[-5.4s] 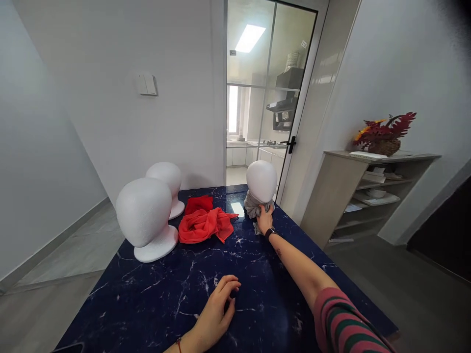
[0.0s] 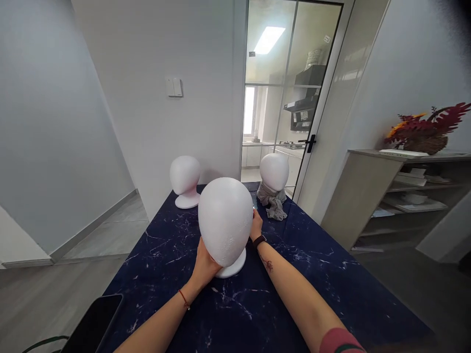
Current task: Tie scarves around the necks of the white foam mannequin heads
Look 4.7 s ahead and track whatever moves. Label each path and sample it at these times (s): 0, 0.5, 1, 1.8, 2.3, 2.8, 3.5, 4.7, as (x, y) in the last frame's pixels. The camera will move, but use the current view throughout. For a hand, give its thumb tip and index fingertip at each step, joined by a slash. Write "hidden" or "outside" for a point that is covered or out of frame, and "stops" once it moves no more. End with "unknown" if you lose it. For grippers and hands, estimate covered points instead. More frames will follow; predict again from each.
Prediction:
red scarf: hidden (264, 218) (272, 238) (274, 240) (275, 241) (275, 241) (277, 241) (282, 217)
left hand: (229, 257)/(215, 231) (227, 254)/(212, 231) (228, 259)/(208, 234) (225, 283)/(236, 278) (246, 306)/(257, 302) (254, 313)/(262, 316) (248, 304)/(264, 296) (182, 260)/(191, 274)

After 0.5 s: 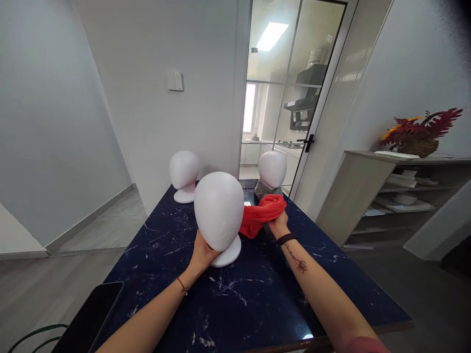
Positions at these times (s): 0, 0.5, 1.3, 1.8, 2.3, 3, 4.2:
red scarf: (261, 214) (268, 233) (270, 234) (270, 235) (270, 235) (273, 234) (279, 211)
left hand: (225, 246)/(210, 224) (226, 250)/(207, 227) (222, 272)/(233, 267) (241, 293)/(252, 289) (249, 299)/(256, 302) (244, 291)/(259, 284) (183, 247)/(192, 260)
right hand: (281, 202)/(271, 199) (294, 211)/(286, 210) unknown

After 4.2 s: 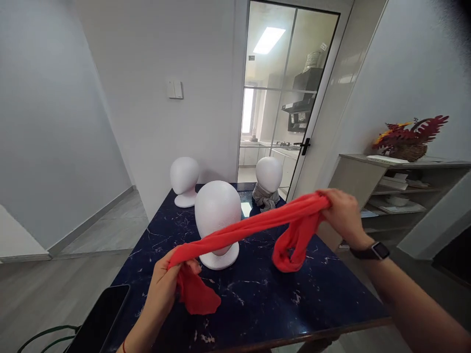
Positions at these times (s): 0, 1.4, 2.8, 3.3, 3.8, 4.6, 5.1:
red scarf: (272, 219) (243, 285) (258, 213) (255, 248) (241, 263) (238, 263) (231, 271)
left hand: (186, 254)/(194, 266) (170, 272)/(166, 267) (168, 219)/(171, 216) (204, 260)/(206, 253) (215, 269)/(210, 259) (222, 274)/(231, 262) (222, 278)/(227, 261)
right hand: (319, 207)/(312, 197) (255, 291)/(253, 288) (255, 203)/(255, 206) (254, 242)/(250, 240) (233, 284)/(236, 265) (232, 272)/(232, 257) (229, 308)/(225, 280)

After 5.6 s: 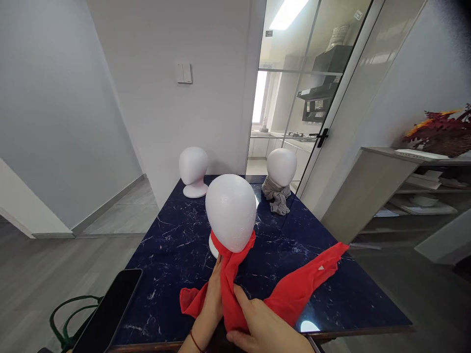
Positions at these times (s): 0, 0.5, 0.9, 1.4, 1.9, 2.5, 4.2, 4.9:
red scarf: (233, 271) (248, 282) (249, 242) (217, 235) (230, 254) (237, 254) (234, 270) (236, 266)
right hand: (236, 335)/(227, 291) outside/(299, 291) (296, 185)/(282, 181) (213, 165)/(215, 166) (246, 189)/(249, 192) (254, 261)/(256, 267) (246, 281)/(244, 268) (243, 275)/(242, 277)

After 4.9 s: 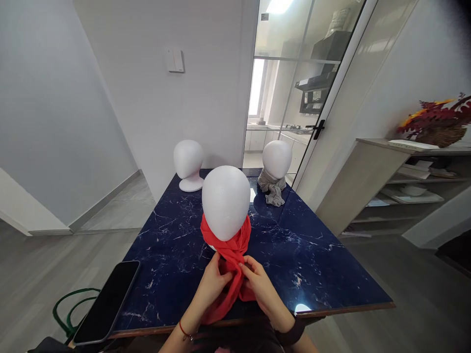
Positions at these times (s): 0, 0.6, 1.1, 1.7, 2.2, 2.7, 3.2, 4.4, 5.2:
red scarf: (230, 256) (229, 254) (231, 255) (231, 255) (231, 249) (232, 248) stops
left hand: (233, 273)/(232, 255) (227, 261)/(226, 258) (230, 266)/(229, 255) (229, 260)/(229, 255) (231, 261)/(234, 246) (231, 251)/(235, 254) (231, 248)/(235, 246) (233, 250)/(236, 247) (231, 254)/(231, 246)
right hand: (237, 263)/(236, 265) (237, 272)/(235, 272) (233, 274)/(230, 271) (240, 262)/(235, 262) (239, 248)/(237, 247) (240, 243)/(240, 239) (241, 241)/(240, 236) (247, 235)/(243, 231) (241, 246)/(237, 244)

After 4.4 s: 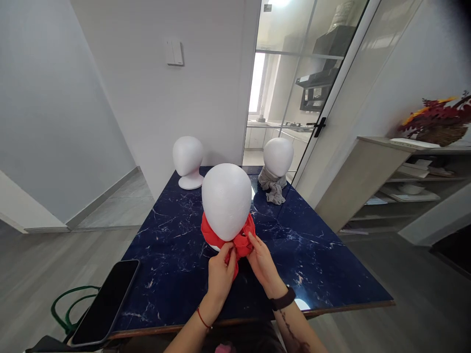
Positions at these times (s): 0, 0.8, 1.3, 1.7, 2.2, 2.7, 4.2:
left hand: (234, 250)/(238, 246) (232, 253)/(233, 245) (229, 255)/(225, 255) (231, 257)/(228, 252) (226, 258)/(226, 258) (221, 256)/(223, 253) (227, 245)/(229, 251)
right hand: (249, 234)/(245, 229) (243, 246)/(240, 243) (250, 232)/(252, 232) (247, 240)/(244, 239) (260, 215)/(258, 214) (267, 210)/(266, 209) (244, 240)/(244, 244)

